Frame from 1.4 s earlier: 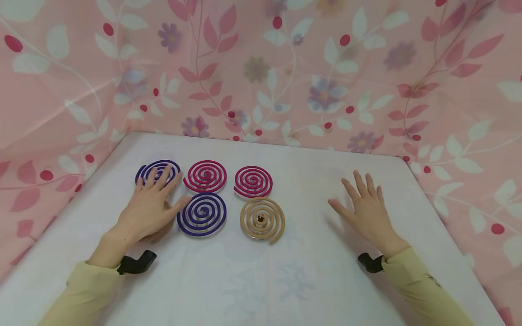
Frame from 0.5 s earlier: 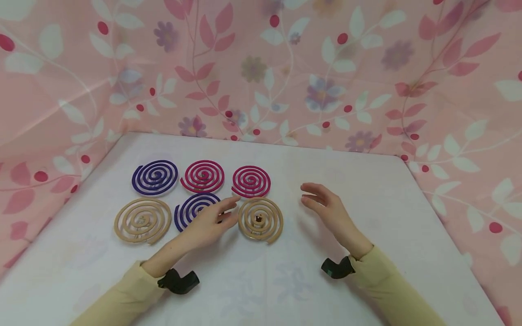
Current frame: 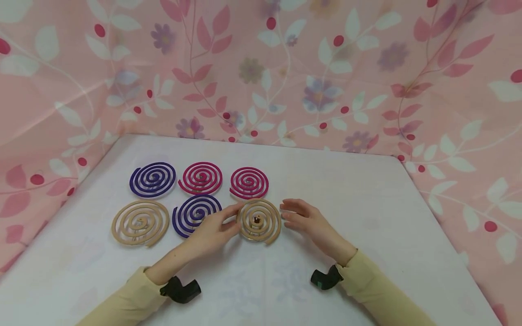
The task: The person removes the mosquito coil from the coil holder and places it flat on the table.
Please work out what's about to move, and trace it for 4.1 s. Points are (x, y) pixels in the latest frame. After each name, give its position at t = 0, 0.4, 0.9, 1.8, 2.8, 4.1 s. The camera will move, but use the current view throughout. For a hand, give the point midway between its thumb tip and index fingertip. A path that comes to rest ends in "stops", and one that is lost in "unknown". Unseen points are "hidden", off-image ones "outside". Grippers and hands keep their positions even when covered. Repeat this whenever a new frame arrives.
tan mosquito coil: (259, 221) (260, 221) (259, 220) (262, 216) (274, 180) (280, 144)
left hand: (241, 215) (241, 216) (241, 215) (242, 214) (253, 179) (261, 143)
right hand: (283, 208) (280, 211) (280, 210) (282, 211) (293, 181) (295, 146)

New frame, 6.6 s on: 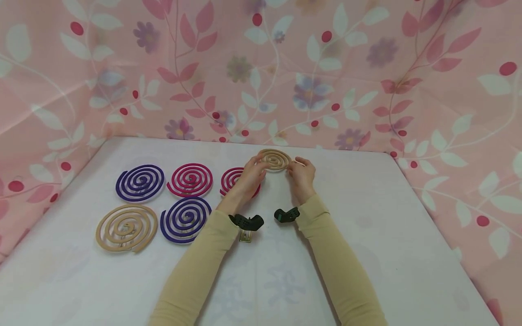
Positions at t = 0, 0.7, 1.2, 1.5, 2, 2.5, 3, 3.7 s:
left hand: (265, 159) (265, 159) (244, 134) (228, 143) (192, 138) (201, 154) (211, 166) (218, 173)
right hand: (291, 162) (289, 160) (295, 141) (290, 140) (294, 147) (281, 156) (265, 170) (258, 180)

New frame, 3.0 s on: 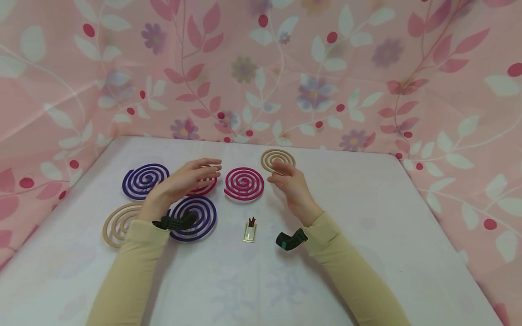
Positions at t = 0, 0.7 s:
right hand: (269, 170) (261, 180)

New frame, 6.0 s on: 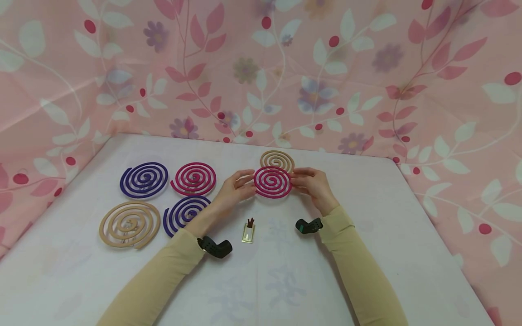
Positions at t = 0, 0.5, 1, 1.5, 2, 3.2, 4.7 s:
left hand: (253, 180) (257, 185) (260, 189) (261, 190) (260, 190) (263, 192) (177, 187)
right hand: (291, 174) (294, 178) (295, 179) (294, 177) (293, 176) (293, 175) (231, 179)

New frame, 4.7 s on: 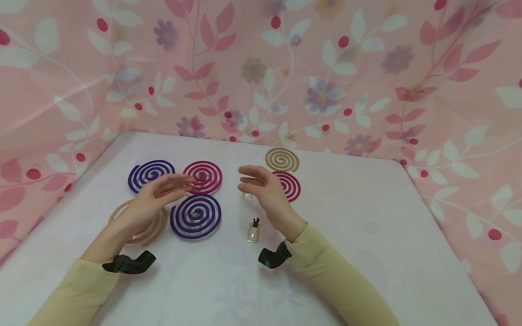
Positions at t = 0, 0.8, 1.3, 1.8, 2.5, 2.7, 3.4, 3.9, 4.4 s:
left hand: (184, 186) (174, 197) (175, 199) (174, 198) (176, 200) stops
right hand: (238, 178) (222, 200) (215, 210) stops

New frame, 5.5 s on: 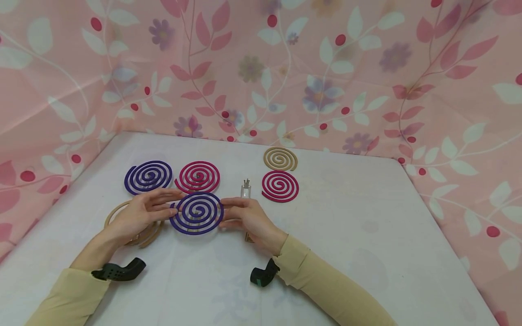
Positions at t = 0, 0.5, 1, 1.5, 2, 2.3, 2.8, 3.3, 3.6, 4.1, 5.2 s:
purple mosquito coil: (197, 213) (202, 211) (207, 208) (212, 203) (226, 205) (237, 206) (252, 208) (264, 209) (274, 209) (278, 210) (284, 216)
left hand: (176, 203) (181, 203) (185, 200) (189, 197) (205, 196) (215, 198) (230, 200) (244, 200) (255, 200) (260, 200) (260, 208)
right hand: (219, 208) (223, 206) (227, 202) (233, 196) (247, 198) (257, 200) (272, 203) (285, 204) (294, 204) (299, 205) (303, 210)

